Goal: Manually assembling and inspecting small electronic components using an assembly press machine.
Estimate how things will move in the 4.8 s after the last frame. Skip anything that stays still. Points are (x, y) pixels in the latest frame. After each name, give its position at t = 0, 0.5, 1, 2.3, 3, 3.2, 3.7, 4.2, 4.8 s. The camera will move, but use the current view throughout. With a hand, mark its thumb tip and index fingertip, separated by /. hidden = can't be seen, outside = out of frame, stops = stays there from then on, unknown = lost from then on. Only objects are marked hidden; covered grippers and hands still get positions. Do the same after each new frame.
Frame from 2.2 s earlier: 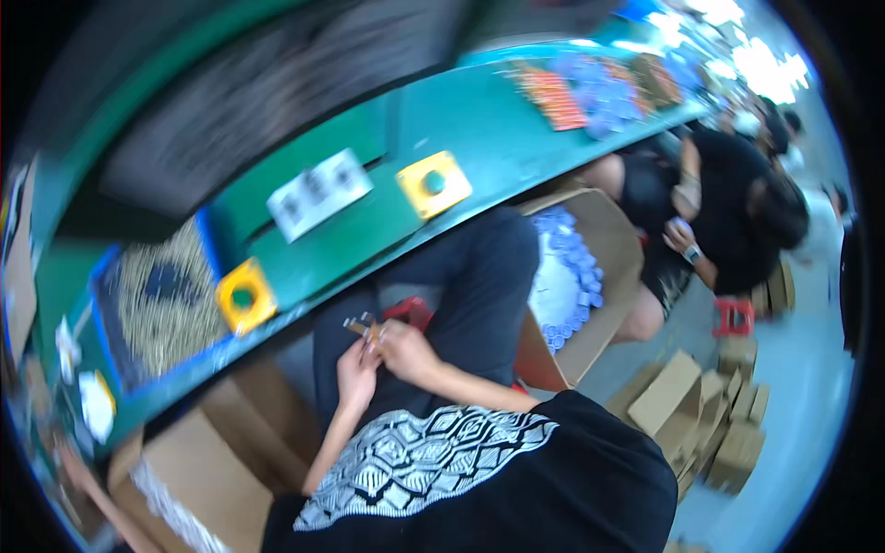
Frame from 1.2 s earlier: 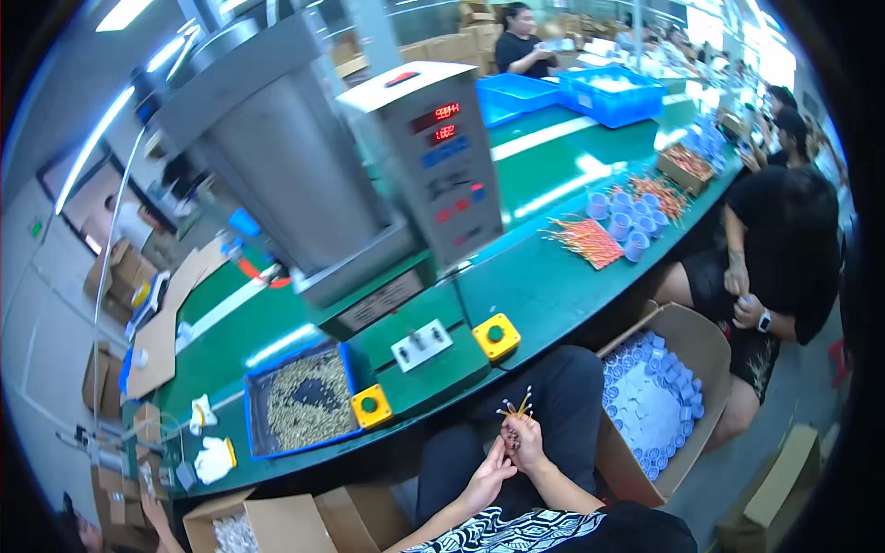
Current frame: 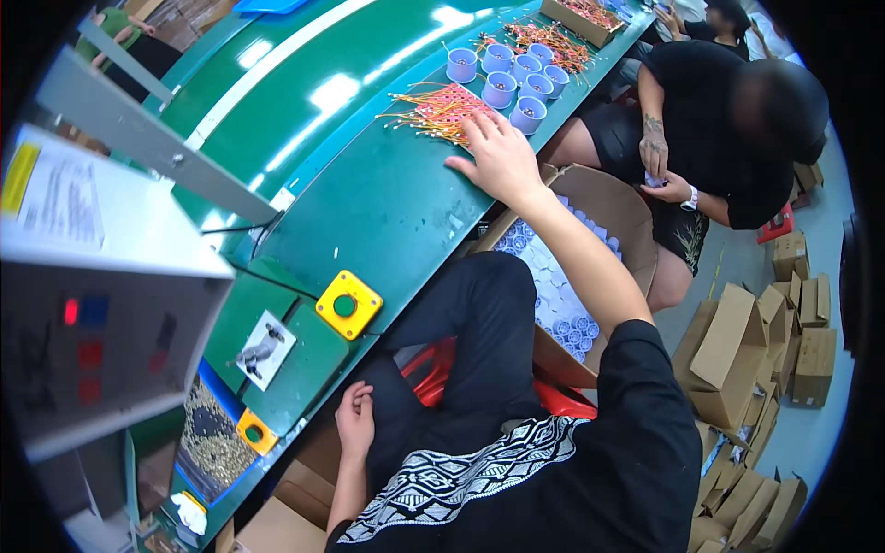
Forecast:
red circuit board panel with yellow wires: (451, 115) (424, 275) (435, 420) (421, 443) (420, 442) (416, 443) (411, 443) (402, 445) (382, 422)
left hand: (365, 396)/(364, 383) (434, 372)/(426, 344) (409, 433)/(404, 415) (411, 428)/(397, 429) (414, 435)/(398, 430) (415, 439)/(389, 425) (415, 443)/(380, 425) (397, 441)/(368, 433) (366, 450)/(371, 429)
right hand: (458, 146)/(469, 119) (464, 313)/(464, 300) (435, 383)/(422, 391) (414, 418)/(414, 428) (414, 417)/(409, 427) (416, 424)/(410, 430) (421, 429)/(417, 432) (418, 431)/(412, 433) (400, 439)/(389, 412)

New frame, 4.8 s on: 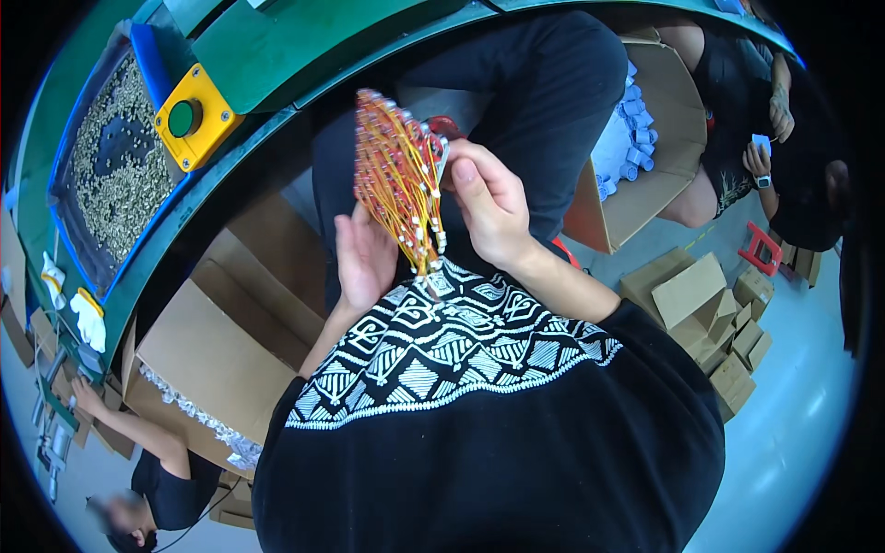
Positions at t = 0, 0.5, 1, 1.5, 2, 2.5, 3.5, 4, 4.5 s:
red circuit board panel with yellow wires: (396, 169) (403, 163) (421, 226) (423, 231) (421, 234) (419, 233) (410, 228) stops
left hand: (360, 204)/(373, 175) (385, 252)/(391, 234) (397, 172)/(391, 184) (409, 189)/(389, 201) (407, 199)/(384, 203) (410, 201)/(382, 201) (403, 195)/(382, 197) (392, 178)/(366, 197) (412, 204)/(369, 191)
right hand: (441, 189)/(428, 147) (439, 167)/(422, 150) (417, 188)/(409, 191) (409, 179)/(408, 190) (425, 179)/(411, 192) (425, 203)/(417, 209) (417, 193)/(416, 207) (439, 235)/(434, 215) (440, 241)/(437, 219)

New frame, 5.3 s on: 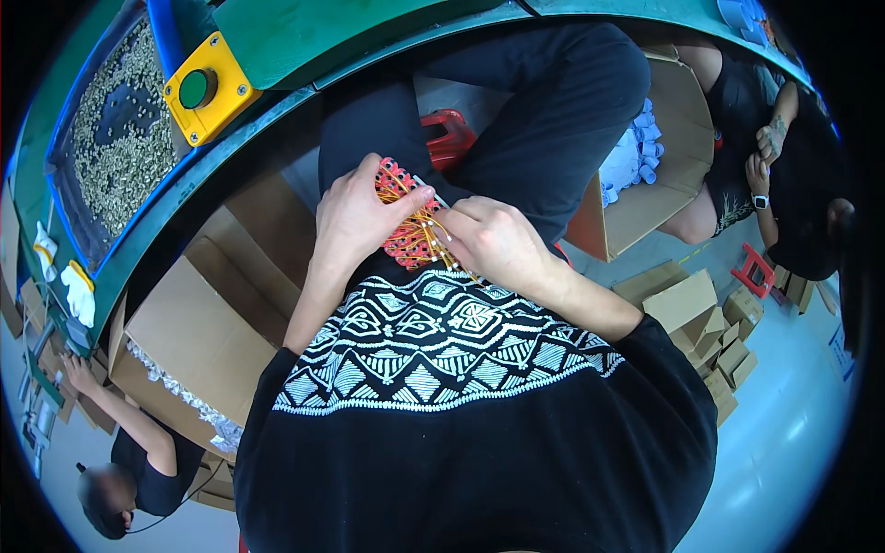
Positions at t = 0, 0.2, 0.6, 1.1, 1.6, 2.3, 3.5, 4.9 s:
red circuit board panel with yellow wires: (409, 217) (412, 217) (417, 220) (411, 223) (412, 222) (404, 205) (417, 185) (443, 208)
left hand: (423, 202)/(376, 174) (425, 205)/(381, 179) (428, 212)/(385, 176) (421, 221)/(378, 189) (414, 219)/(373, 190) (368, 180)/(362, 144) (401, 170)/(401, 141) (427, 196)/(408, 158)
right hand: (444, 236)/(443, 221) (446, 230)/(445, 219) (424, 184)/(421, 191) (431, 180)/(423, 200) (446, 193)/(435, 199) (413, 162)/(403, 162) (420, 184)/(421, 172) (428, 222)/(429, 199)

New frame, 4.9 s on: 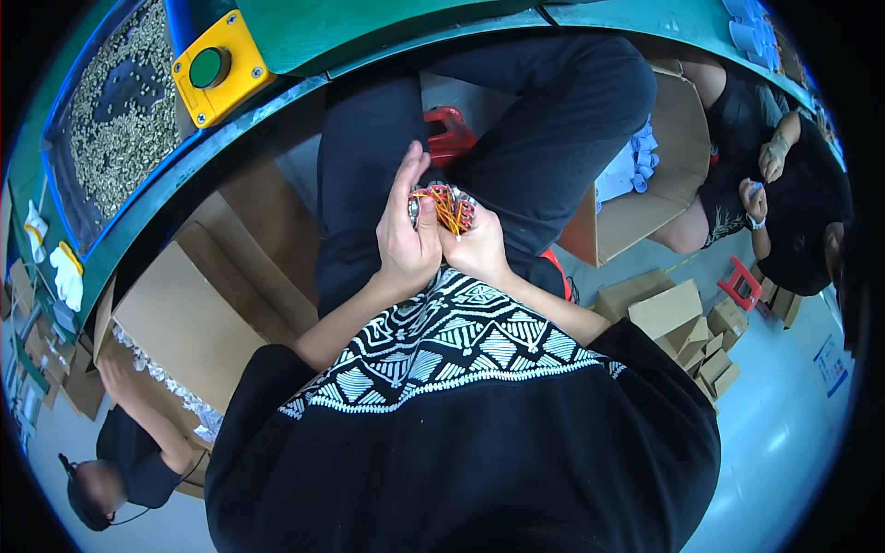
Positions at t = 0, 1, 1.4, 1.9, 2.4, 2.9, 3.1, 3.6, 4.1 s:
red circuit board panel with yellow wires: (444, 210) (442, 195) (447, 194) (457, 198) (455, 197) (453, 195) (451, 196) stops
bunch of small round red boards with wires: hidden hidden hidden hidden hidden hidden (505, 176) (512, 185) (509, 197)
left hand: (430, 198)/(412, 159) (447, 198)/(454, 188) (461, 204)/(465, 191) (472, 209)/(476, 194) (464, 200)/(471, 183) (461, 195)/(473, 173) (457, 197)/(468, 174) stops
right hand: (427, 223)/(430, 200) (464, 172)/(461, 158) (464, 176)/(464, 160) (470, 185)/(489, 177) (476, 172)/(489, 168) (484, 173)/(488, 163) (496, 164)/(491, 161) (493, 188)/(489, 180) (487, 200)/(491, 194)

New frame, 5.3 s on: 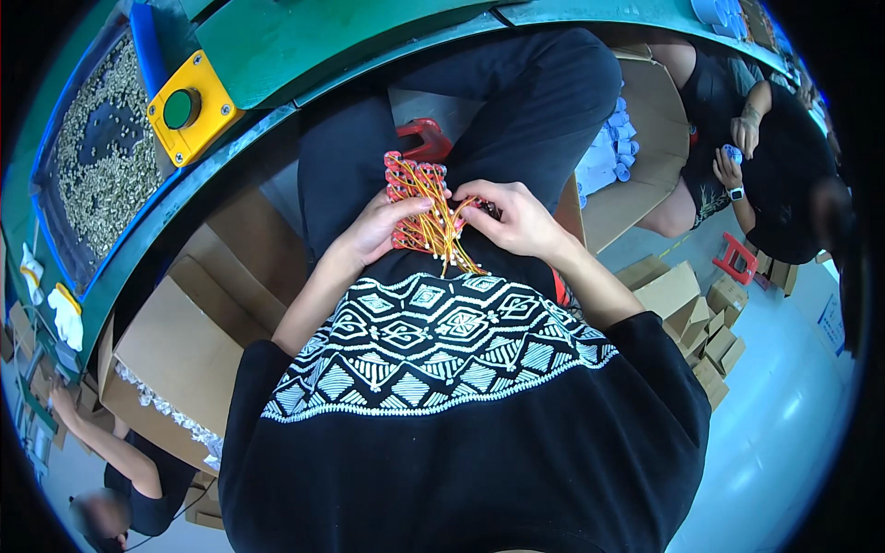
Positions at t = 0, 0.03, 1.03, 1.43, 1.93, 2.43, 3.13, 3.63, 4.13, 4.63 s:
red circuit board panel with yellow wires: (419, 206) (419, 206) (417, 206) (416, 205) (376, 199) (344, 193) (357, 193) (340, 193) (345, 194) (340, 187)
bunch of small round red boards with wires: (483, 207) (480, 207) (472, 222) (490, 211) (502, 201) (522, 198) (497, 216) (495, 215) (480, 219) (501, 235)
left hand: (427, 199)/(440, 179) (427, 199)/(440, 179) (428, 201)/(441, 184) (424, 206)/(440, 185) (379, 203)/(404, 186) (339, 197)/(366, 175) (366, 196)/(376, 175) (345, 198)/(361, 175) (362, 197)/(368, 175) (359, 188)/(364, 163)
right hand: (462, 209)/(468, 196) (461, 215)/(466, 201) (454, 233)/(455, 213) (469, 237)/(468, 224) (499, 183)/(496, 194) (510, 205)/(521, 211) (483, 214)/(474, 226) (457, 218)/(449, 219) (438, 223)/(441, 222) (463, 243)/(497, 235)

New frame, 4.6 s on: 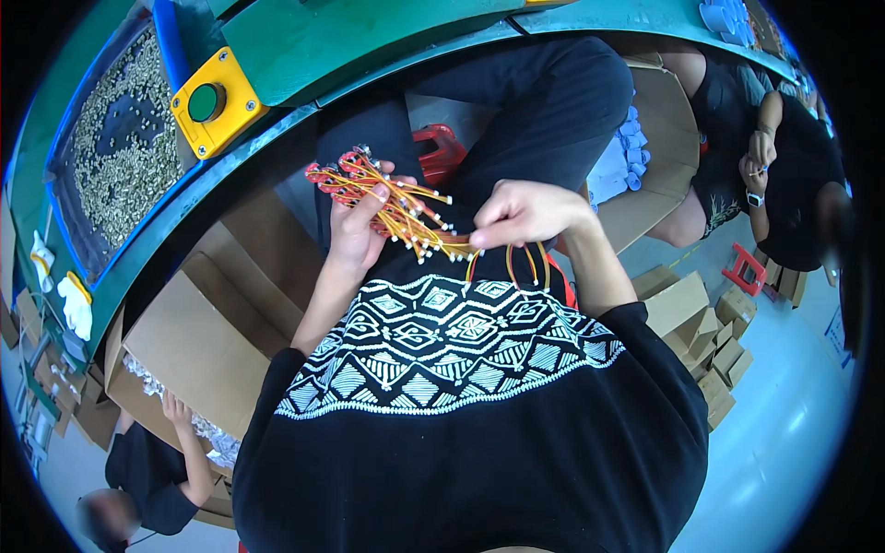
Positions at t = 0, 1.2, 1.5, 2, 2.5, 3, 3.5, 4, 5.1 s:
red circuit board panel with yellow wires: (357, 188) (357, 179) (349, 177) (407, 209) (412, 215) (414, 233) (439, 189) (481, 148) (452, 196)
bunch of small round red boards with wires: (514, 241) (506, 229) (484, 223) (467, 182) (453, 201) (463, 228) (481, 210) (719, 78) (549, 219)
left hand: (376, 190)/(382, 166) (363, 181)/(378, 158) (357, 181)/(373, 157) (427, 222)/(429, 195) (430, 213)/(433, 207) (426, 224)/(429, 220) (449, 188)/(449, 179) (489, 163)/(492, 140) (458, 195)/(479, 216)
right hand: (477, 247)/(510, 240) (469, 217)/(513, 225) (458, 201)/(490, 214) (438, 184)/(423, 176) (441, 190)/(447, 178) (436, 210)/(431, 203) (469, 176)/(469, 166) (715, 43)/(703, 41) (530, 222)/(517, 216)

